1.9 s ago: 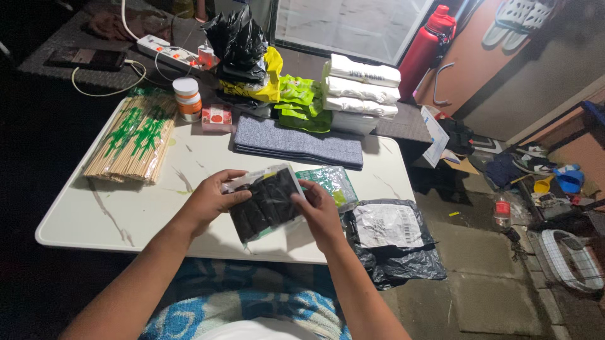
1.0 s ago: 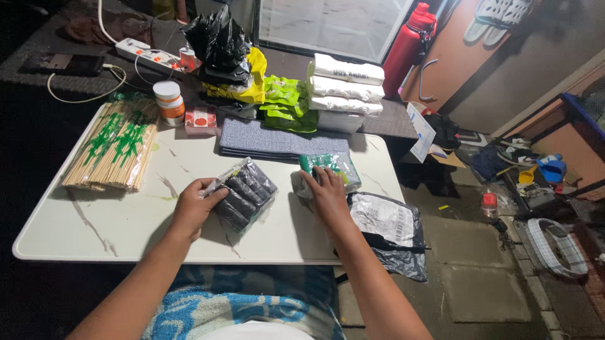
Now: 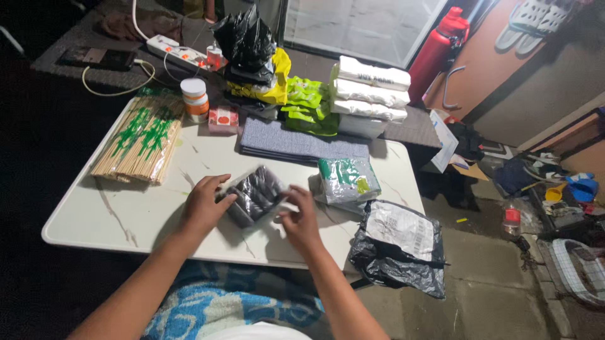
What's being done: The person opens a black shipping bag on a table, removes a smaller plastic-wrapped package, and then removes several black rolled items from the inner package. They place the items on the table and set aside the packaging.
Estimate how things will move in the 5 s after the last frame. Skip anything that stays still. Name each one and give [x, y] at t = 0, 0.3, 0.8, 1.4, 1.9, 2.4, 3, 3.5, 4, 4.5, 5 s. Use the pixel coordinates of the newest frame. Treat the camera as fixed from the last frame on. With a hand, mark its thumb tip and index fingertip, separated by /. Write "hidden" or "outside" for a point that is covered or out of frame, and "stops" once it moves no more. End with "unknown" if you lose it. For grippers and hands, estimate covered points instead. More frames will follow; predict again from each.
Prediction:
clear plastic pack of black rolls: [253, 196] [250, 196] [257, 197] [259, 201] [257, 202] [259, 205] [257, 208] [250, 205] [249, 204] [245, 205] [234, 207]
scrap of clear plastic wrapper: hidden hidden hidden hidden hidden hidden hidden hidden hidden [303, 173] [295, 198]
left hand: [236, 197]/[229, 178] [253, 213]/[245, 181] [256, 220]/[245, 179] [263, 210]/[249, 172] [261, 212]/[250, 174] [262, 217]/[250, 177] [261, 221]/[250, 178] [251, 190]/[232, 158] [254, 188]/[250, 169] [230, 182]/[225, 165] [224, 177]/[223, 166]
right hand: [281, 214]/[282, 192] [267, 225]/[268, 206] [296, 198]/[294, 196] [272, 193]/[281, 178] [267, 183]/[273, 184] [276, 180]/[279, 185] [269, 176]/[269, 186] [272, 186]/[270, 183] [265, 192]/[270, 185] [307, 165]/[307, 167] [301, 183]/[299, 188]

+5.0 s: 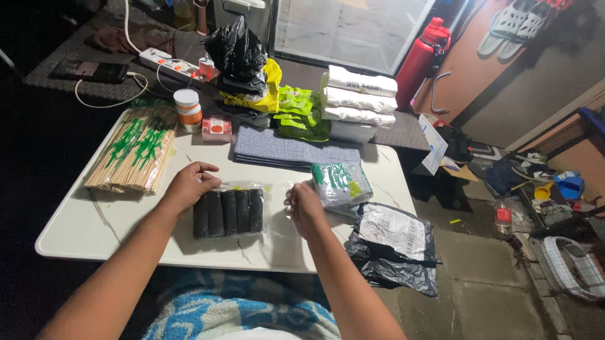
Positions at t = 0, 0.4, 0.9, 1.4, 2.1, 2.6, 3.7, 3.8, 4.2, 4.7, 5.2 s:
black bag roll: [255, 210] [252, 208] [252, 208] [252, 208] [252, 208] [252, 208] [276, 202] [287, 187] [285, 185] [283, 197] [281, 199]
scrap of clear plastic wrapper: [290, 200] [288, 185] [273, 178] stops
left hand: [220, 182]/[218, 170] [254, 220]/[251, 188] [249, 222]/[242, 184] [247, 229]/[235, 182] [251, 232]/[239, 183] [247, 226]/[239, 185] [248, 229]/[240, 185] [249, 228]/[241, 183] [260, 186]/[269, 182] [261, 203]/[265, 182] [260, 203]/[264, 188]
right hand: [296, 185]/[294, 191] [302, 183]/[298, 186] [293, 193]/[297, 182] [285, 208]/[293, 194] [266, 204]/[263, 191] [266, 220]/[262, 192] [287, 192]/[294, 181] [305, 183]/[311, 167] [299, 195]/[303, 174] [290, 205]/[293, 187] [292, 207]/[295, 192]

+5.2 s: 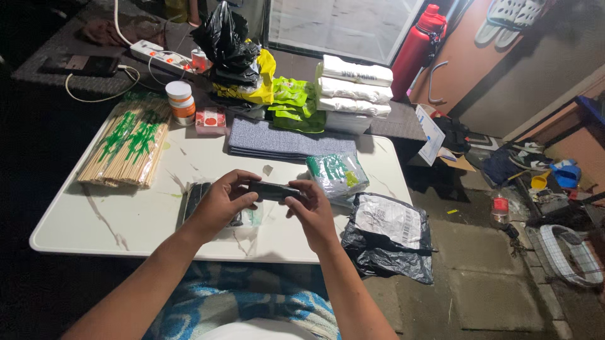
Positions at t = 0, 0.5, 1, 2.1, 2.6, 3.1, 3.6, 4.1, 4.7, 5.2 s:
black bag roll: [275, 192] [272, 194] [264, 195] [258, 191] [259, 188] [250, 124] [242, 133] stops
black bag roll: hidden hidden hidden hidden hidden [230, 206] [230, 206] [230, 206] [230, 206] [242, 205]
left hand: [255, 197]/[259, 181] [255, 195]/[255, 184] [247, 192]/[252, 184] [255, 191]/[244, 165] [256, 190]/[255, 172] [247, 130]/[247, 125] [241, 138]/[238, 137] [227, 139]/[226, 132] [228, 236]/[230, 177] [235, 223]/[235, 183]
right hand: [287, 200]/[291, 185] [288, 201]/[292, 192] [279, 211]/[291, 185] [266, 212]/[266, 196] [262, 206]/[269, 187] [255, 143]/[258, 116] [245, 143]/[247, 130] [259, 143]/[258, 134] [262, 204]/[258, 196] [258, 202]/[258, 194]

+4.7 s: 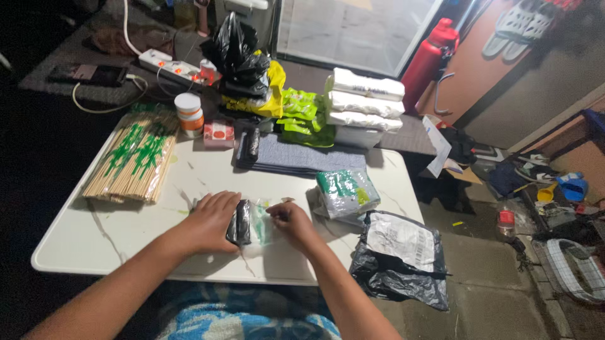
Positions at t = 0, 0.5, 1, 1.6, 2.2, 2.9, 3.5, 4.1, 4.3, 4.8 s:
clear plastic pack of black rolls: [232, 223] [240, 220] [240, 220] [244, 224] [247, 213] [250, 219] [262, 212] [243, 216] [235, 219] [249, 234]
black bag roll: [243, 222] [252, 220] [258, 220] [264, 222] [264, 216] [261, 230] [282, 216] [294, 217] [293, 215] [281, 209]
left hand: [237, 252]/[240, 191] [244, 239]/[245, 198] [257, 234]/[249, 188] [233, 212]/[212, 202] [224, 185]/[219, 193] [245, 184]/[237, 183] [241, 175]/[243, 182] [215, 188]/[212, 190] [201, 193]/[189, 183] [278, 226]/[281, 201]
right hand: [272, 219]/[267, 210] [268, 217]/[267, 208] [276, 220]/[269, 212] [286, 222]/[288, 206] [286, 222]/[288, 203] [288, 221]/[289, 204] [293, 218]/[301, 191] [294, 216]/[310, 189] [294, 216]/[307, 191] [287, 209]/[296, 187]

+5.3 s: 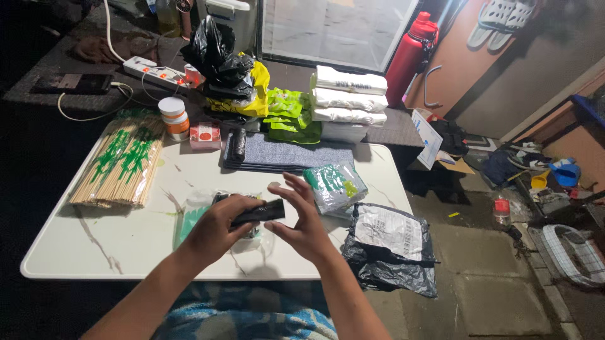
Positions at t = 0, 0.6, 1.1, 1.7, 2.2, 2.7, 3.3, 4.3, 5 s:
black bag roll: [259, 212] [263, 205] [262, 203] [256, 206] [257, 206] [262, 208] [270, 203] [245, 198] [244, 200]
left hand: [256, 227]/[260, 203] [250, 213]/[254, 200] [242, 210]/[245, 196] [237, 204]/[238, 193] [248, 201]/[253, 194] [257, 204]/[256, 202] [232, 192]/[235, 192] [175, 184]/[178, 183] [173, 191]/[172, 190]
right hand: [267, 226]/[271, 192] [282, 209]/[279, 199] [281, 218]/[280, 193] [276, 222]/[276, 204] [264, 220]/[270, 206] [263, 221]/[275, 193] [291, 206]/[293, 185] [311, 206]/[310, 183] [315, 203]/[315, 182]

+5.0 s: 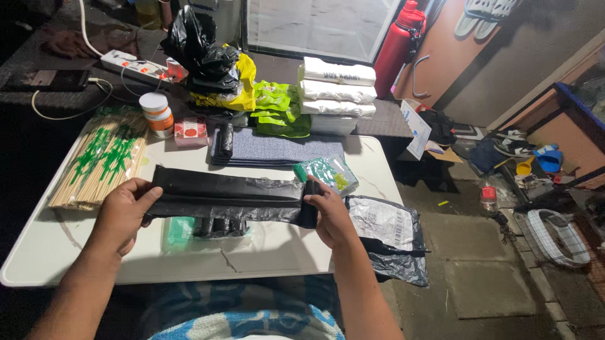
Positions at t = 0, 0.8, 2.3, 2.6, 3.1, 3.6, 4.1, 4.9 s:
clear plastic pack of black rolls: [208, 231] [208, 231] [216, 203] [201, 207] [182, 189] [180, 194] stops
black bag roll: [234, 197] [233, 195] [251, 221] [242, 220] [241, 227] [250, 229] [247, 236] [245, 244]
left hand: [160, 191]/[159, 190] [139, 184]/[137, 180] [228, 203]/[227, 188] [214, 206]/[211, 182] [193, 179]/[188, 168] [203, 247]/[204, 236] [185, 260]/[197, 243] [175, 270]/[185, 236]
right hand: [307, 198]/[306, 177] [324, 191]/[314, 176] [307, 187]/[320, 175] [295, 200]/[310, 185] [296, 221]/[314, 204] [303, 226]/[321, 211] [306, 225]/[325, 210] [304, 230]/[318, 217]

